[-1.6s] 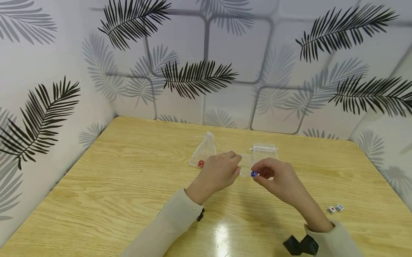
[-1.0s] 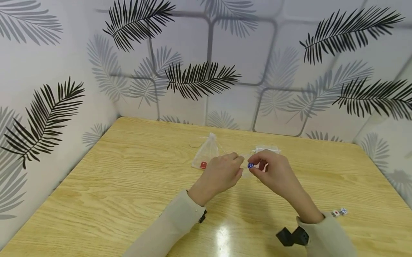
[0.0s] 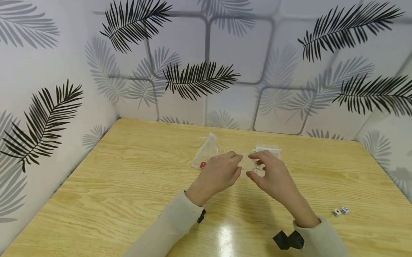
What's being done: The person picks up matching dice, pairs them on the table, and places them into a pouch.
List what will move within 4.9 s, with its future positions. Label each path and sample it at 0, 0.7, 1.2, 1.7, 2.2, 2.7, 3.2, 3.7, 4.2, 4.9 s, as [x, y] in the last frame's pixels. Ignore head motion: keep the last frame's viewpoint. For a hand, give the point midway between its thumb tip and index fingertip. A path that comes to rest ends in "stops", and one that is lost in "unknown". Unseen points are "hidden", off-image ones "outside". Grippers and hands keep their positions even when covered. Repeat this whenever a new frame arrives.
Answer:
sheer white drawstring pouch: [247, 165] [248, 167] [245, 170] [243, 172] [243, 171] [240, 170] [244, 167] [245, 169] [244, 167] [241, 160]
left hand: [239, 161] [238, 157] [235, 152] [229, 152] [224, 153] [218, 150] [208, 148] [208, 147] [210, 144] [214, 130]
right hand: [246, 163] [251, 160] [255, 157] [257, 155] [258, 159] [263, 158] [272, 157] [274, 157] [272, 157] [263, 146]

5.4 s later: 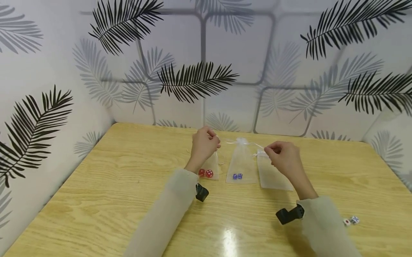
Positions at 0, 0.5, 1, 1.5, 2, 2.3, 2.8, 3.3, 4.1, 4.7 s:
white die with a red dot: hidden hidden hidden hidden hidden hidden hidden hidden [341, 222] [312, 217]
left hand: [217, 137] [218, 153] [222, 157] [231, 161] [257, 175] [262, 182] [261, 189] [260, 191] [255, 187] [255, 187]
right hand: [262, 148] [256, 159] [268, 165] [284, 173] [302, 188] [310, 195] [322, 204] [328, 210] [328, 214] [302, 210]

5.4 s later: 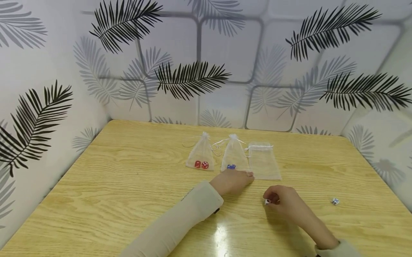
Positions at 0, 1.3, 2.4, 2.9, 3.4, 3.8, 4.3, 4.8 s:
white die with a red dot: [267, 201] [259, 207] stops
white die with blue dots: [335, 201] [335, 201] [334, 202] [334, 200] [317, 199] [296, 197] [278, 200] [268, 206]
right hand: [262, 197] [269, 199] [320, 195] [322, 194] [307, 193] [287, 192] [270, 195] [262, 201]

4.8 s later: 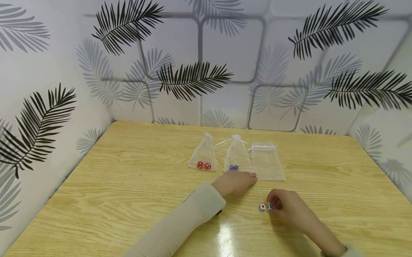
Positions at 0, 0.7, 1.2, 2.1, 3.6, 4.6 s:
left hand: [248, 179] [250, 177] [255, 172] [256, 172] [247, 158] [252, 159]
right hand: [265, 202] [265, 206] [268, 204] [274, 164] [277, 146] [280, 145]

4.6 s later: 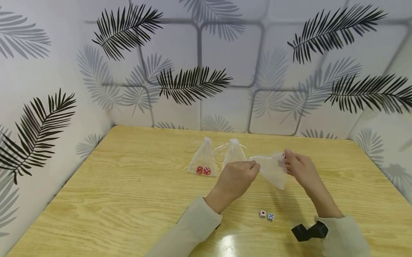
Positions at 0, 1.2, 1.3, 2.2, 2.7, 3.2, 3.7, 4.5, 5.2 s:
sheer white drawstring pouch: [272, 168] [269, 170] [269, 170] [257, 168] [256, 170] [258, 168] stops
left hand: [252, 164] [250, 160] [246, 154] [248, 155] [252, 158] [252, 162] [248, 161] stops
right hand: [279, 149] [273, 150] [270, 150] [263, 153] [262, 159] [261, 160] [260, 161] stops

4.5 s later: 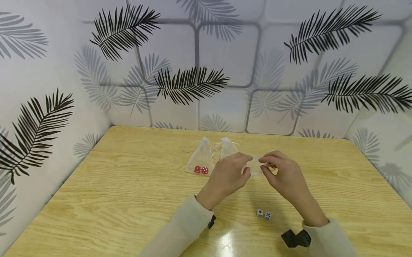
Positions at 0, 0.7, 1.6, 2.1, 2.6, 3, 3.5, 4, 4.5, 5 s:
white die with blue dots: [268, 215] [268, 215] [268, 215] [268, 215] [268, 215] [268, 215] [267, 214] [271, 199] [273, 178] [261, 170]
right hand: [258, 162] [256, 163] [263, 164] [268, 178] [264, 195] [262, 207] [261, 208] [265, 193] [268, 174] [257, 168]

